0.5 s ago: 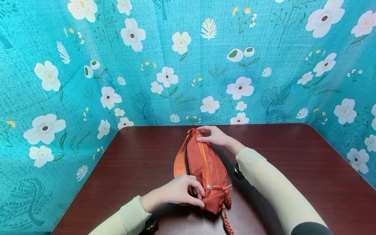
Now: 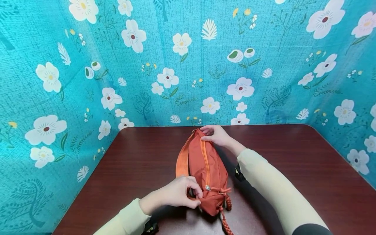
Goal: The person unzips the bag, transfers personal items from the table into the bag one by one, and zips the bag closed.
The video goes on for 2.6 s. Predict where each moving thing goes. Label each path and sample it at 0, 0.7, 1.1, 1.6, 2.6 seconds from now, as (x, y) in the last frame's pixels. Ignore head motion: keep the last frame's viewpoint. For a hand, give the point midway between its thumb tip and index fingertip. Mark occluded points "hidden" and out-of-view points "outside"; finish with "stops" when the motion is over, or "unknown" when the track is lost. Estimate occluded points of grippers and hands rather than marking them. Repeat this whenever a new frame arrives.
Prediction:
left hand: (203, 202) (187, 189) (184, 184) (184, 185) (180, 162)
right hand: (204, 134) (222, 134) (235, 140) (237, 143) (252, 159)

